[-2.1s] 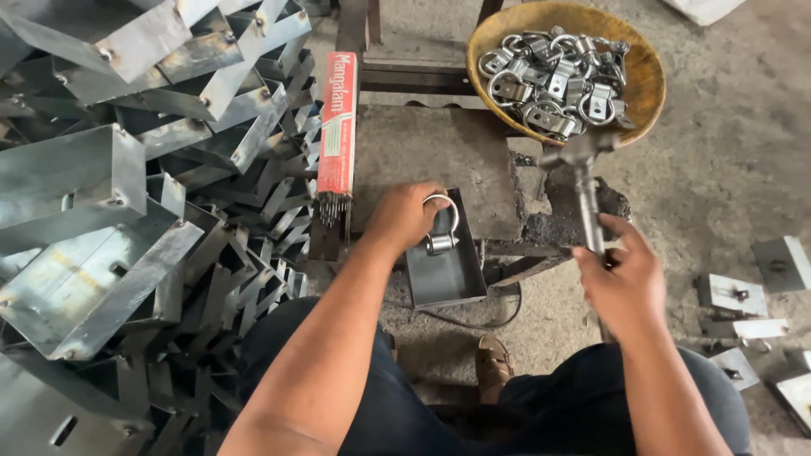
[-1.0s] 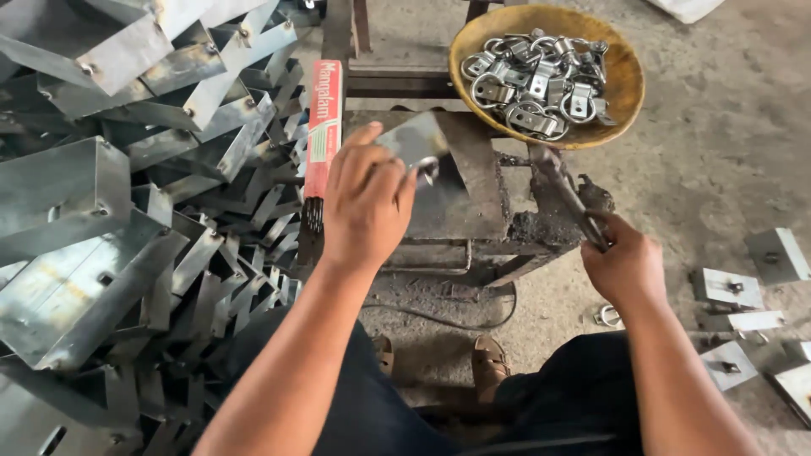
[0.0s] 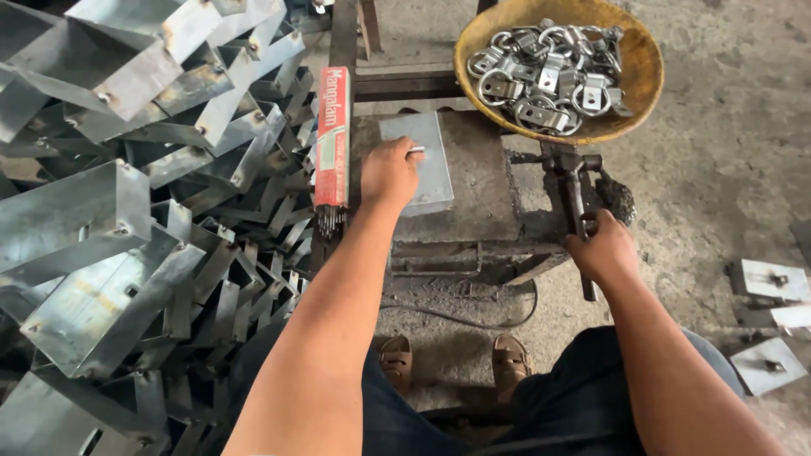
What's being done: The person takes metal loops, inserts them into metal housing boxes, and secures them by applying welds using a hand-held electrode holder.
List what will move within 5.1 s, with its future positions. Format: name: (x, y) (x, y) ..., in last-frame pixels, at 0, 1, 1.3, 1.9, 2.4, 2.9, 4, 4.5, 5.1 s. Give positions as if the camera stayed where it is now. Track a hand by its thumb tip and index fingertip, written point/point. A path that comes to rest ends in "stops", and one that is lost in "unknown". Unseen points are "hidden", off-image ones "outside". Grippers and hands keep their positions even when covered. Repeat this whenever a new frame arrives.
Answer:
sheet metal housing box: (421, 165) (438, 185) stops
metal loop with bracket: (417, 151) (431, 168) (432, 168) (433, 173) (428, 174) (431, 175) hidden (434, 182) (434, 184)
black welding electrode holder: hidden hidden hidden (672, 193) (505, 219) (495, 228) (489, 233) (495, 224) (487, 226)
left hand: (419, 153)/(414, 149) (430, 169)/(427, 161) (431, 170)/(429, 162) (424, 172)/(424, 164) (421, 174)/(420, 168) (423, 174)/(421, 168) (427, 181)/(430, 176) (425, 177)/(424, 172) (420, 183)/(422, 179)
right hand: (569, 241)/(589, 219) (732, 405)/(737, 404) (743, 409)/(739, 406) (691, 204)/(672, 189) (485, 238)/(514, 201) (472, 252)/(503, 212) (468, 259)/(496, 211) (470, 250)/(503, 210) (467, 256)/(495, 211)

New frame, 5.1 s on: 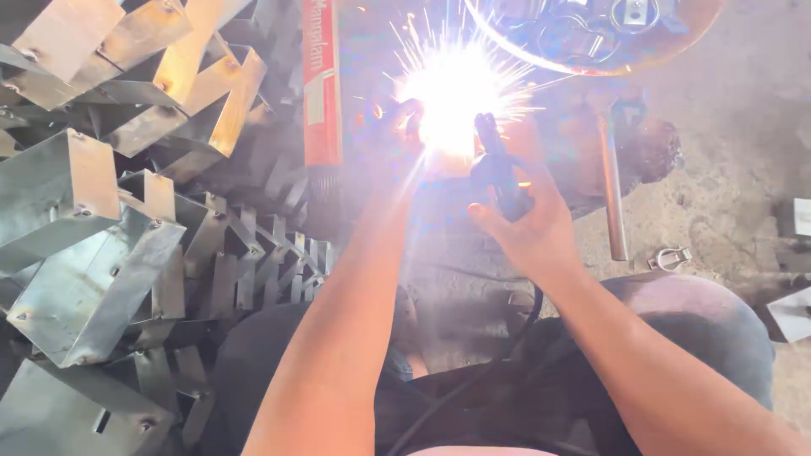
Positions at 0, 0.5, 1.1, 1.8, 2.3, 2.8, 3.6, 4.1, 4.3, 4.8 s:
sheet metal housing box: (441, 129) (441, 129) (423, 145) (449, 150) (444, 175) (443, 161) stops
metal loop with bracket: (436, 116) (436, 118) (417, 124) (431, 178) (437, 167) hidden hidden (442, 155) stops
black welding electrode holder: (499, 171) (529, 152) (561, 148) (628, 158) (536, 205) (510, 194) (511, 208) (560, 160) (491, 211) (478, 222)
left hand: (420, 115)/(422, 110) (423, 113)/(420, 109) (471, 191)/(383, 160) (389, 205)/(461, 200) (391, 228)/(386, 137) (395, 211)/(362, 143) (459, 313)/(456, 274) (454, 330)/(452, 289) (454, 347)/(453, 303) (452, 347)/(451, 306)
right hand: (474, 208)/(510, 151) (501, 181)/(542, 136) (554, 149)/(570, 124) (626, 162)/(635, 145) (518, 223)/(537, 182) (492, 235)/(522, 179) (496, 242)/(515, 185) (554, 198)/(570, 145) (502, 245)/(510, 199) (470, 264)/(472, 225)

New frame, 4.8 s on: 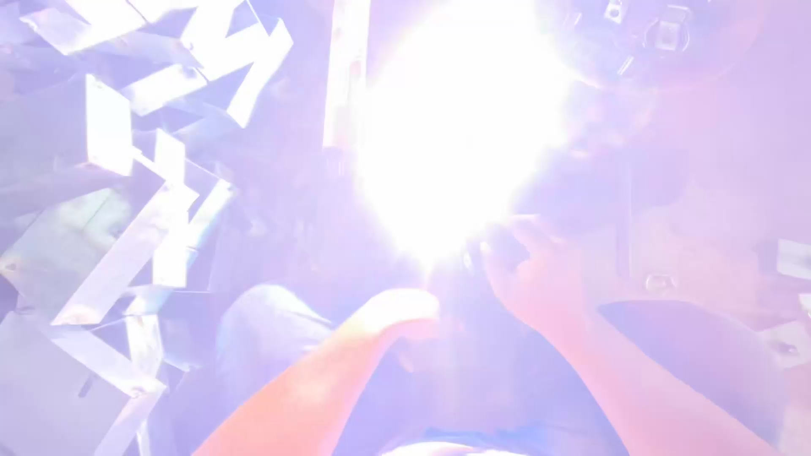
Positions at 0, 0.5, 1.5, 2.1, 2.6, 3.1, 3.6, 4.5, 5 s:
black welding electrode holder: (503, 205) (483, 214) (485, 210) (483, 212) (483, 213) (578, 190) (547, 198) (551, 188) outside
left hand: (458, 332)/(459, 294) (460, 330)/(466, 295) (463, 329)/(467, 295) (463, 330)/(464, 291) (460, 328)/(465, 292) (456, 322)/(455, 288) (455, 316)/(453, 284) (455, 301)/(454, 268) (439, 197)/(407, 129)
right hand: (487, 246)/(492, 208) (491, 249)/(496, 210) (493, 247)/(498, 210) (493, 249)/(496, 213) (493, 245)/(496, 209) (591, 193)/(586, 157) (511, 225)/(533, 183) (511, 225)/(542, 168) outside/(791, 255)

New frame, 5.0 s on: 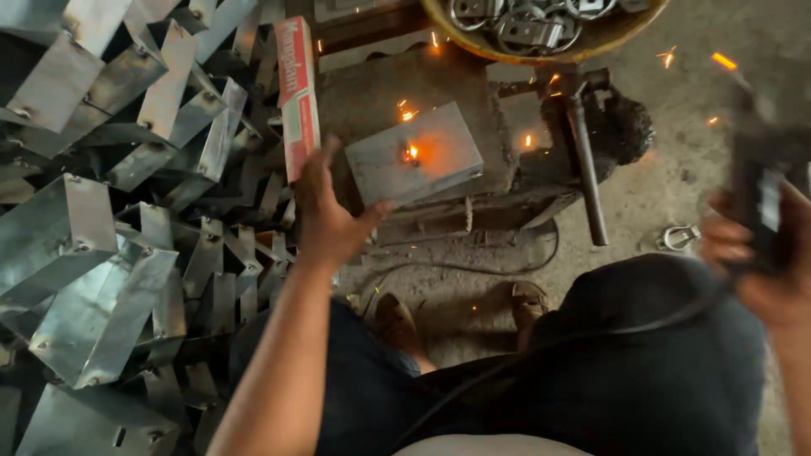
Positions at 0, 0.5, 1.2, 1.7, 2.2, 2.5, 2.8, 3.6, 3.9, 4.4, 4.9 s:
sheet metal housing box: (414, 157) (432, 127) outside stops
metal loop with bracket: (411, 152) (457, 117) outside stops
black welding electrode holder: (760, 190) (765, 412) outside outside outside outside outside outside outside outside hidden
sheet metal housing box: (53, 234) (53, 234) (53, 234) (53, 234) (53, 234) (74, 307) (205, 298) (439, 225) (467, 214) (447, 245) (429, 232)
metal loop with bracket: (472, 12) (472, 12) (472, 12) (472, 12) (472, 12) (472, 12) (472, 12) (472, 12) (496, 13) (501, 167) (419, 197)
left hand: (392, 208)/(344, 153) (437, 182)/(436, 75) (561, 272)/(566, 196) (137, 372)/(105, 358) (56, 395)/outside (49, 331)/(45, 324) (159, 303)/(169, 298) (485, 70)/(479, 59) (499, 39)/(470, 15) (468, 130)/(475, 127) (418, 166)/(411, 164)
right hand: (791, 192)/(739, 191) (748, 381)/(700, 375) outside (708, 165)/(707, 173) unknown

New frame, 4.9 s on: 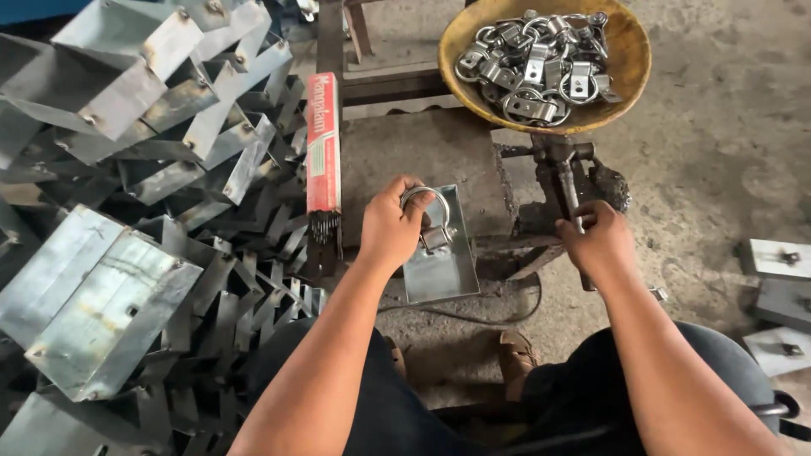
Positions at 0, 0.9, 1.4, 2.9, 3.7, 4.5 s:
metal hammer: (570, 203) (671, 325) (569, 213) (576, 217) stops
black welding electrode holder: hidden hidden hidden hidden (510, 213) (462, 237)
sheet metal housing box: (438, 253) (445, 248) (447, 266) (410, 197) stops
metal loop with bracket: (431, 222) (427, 220) (434, 242) (409, 191) stops
left hand: (432, 195)/(425, 194) (430, 190)/(423, 180) (432, 205)/(427, 193) (415, 184)/(413, 176) (398, 189)/(397, 184) (397, 189)/(396, 184)
right hand: (557, 228)/(576, 213) (591, 288)/(622, 250) (590, 274)/(603, 231) (749, 376)/(730, 380) (501, 210)/(511, 199) (440, 269)/(475, 226)

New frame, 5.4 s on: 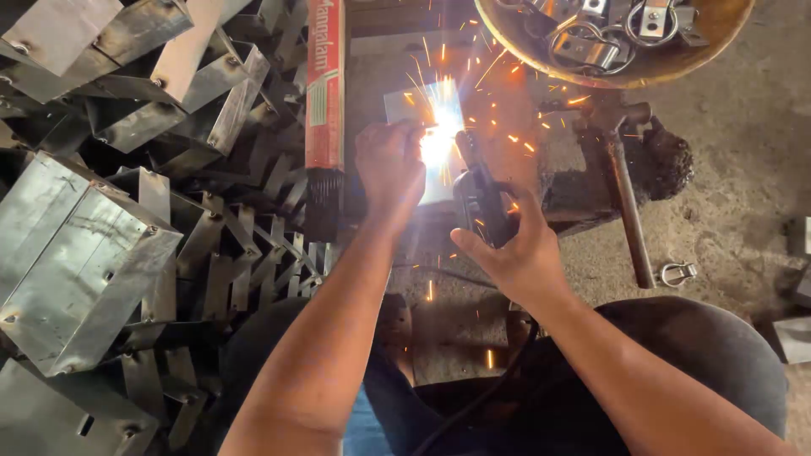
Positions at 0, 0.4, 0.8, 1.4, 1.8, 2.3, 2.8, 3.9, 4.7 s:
black welding electrode holder: (480, 196) (517, 181) (553, 165) (583, 170) (609, 186) (570, 195) (490, 224) (482, 224) (467, 214)
sheet metal housing box: (428, 142) (428, 142) (428, 142) (430, 161) (431, 179) stops
metal loop with bracket: hidden hidden (429, 147) (425, 146) (424, 153) (414, 151) (432, 177) stops
left hand: (414, 136)/(417, 126) (421, 136)/(419, 129) (400, 129)/(388, 118) (475, 209)/(391, 176) (362, 225)/(447, 225) (391, 231)/(364, 166) (384, 235)/(342, 168) (431, 340)/(421, 311) (437, 345)/(432, 320)
right hand: (458, 236)/(495, 184) (462, 227)/(502, 183) (537, 172)/(565, 149) (592, 171)/(592, 157) (622, 184)/(615, 171) (567, 207)/(573, 180) (466, 259)/(499, 208) (458, 263)/(487, 208) (479, 248)/(492, 195)

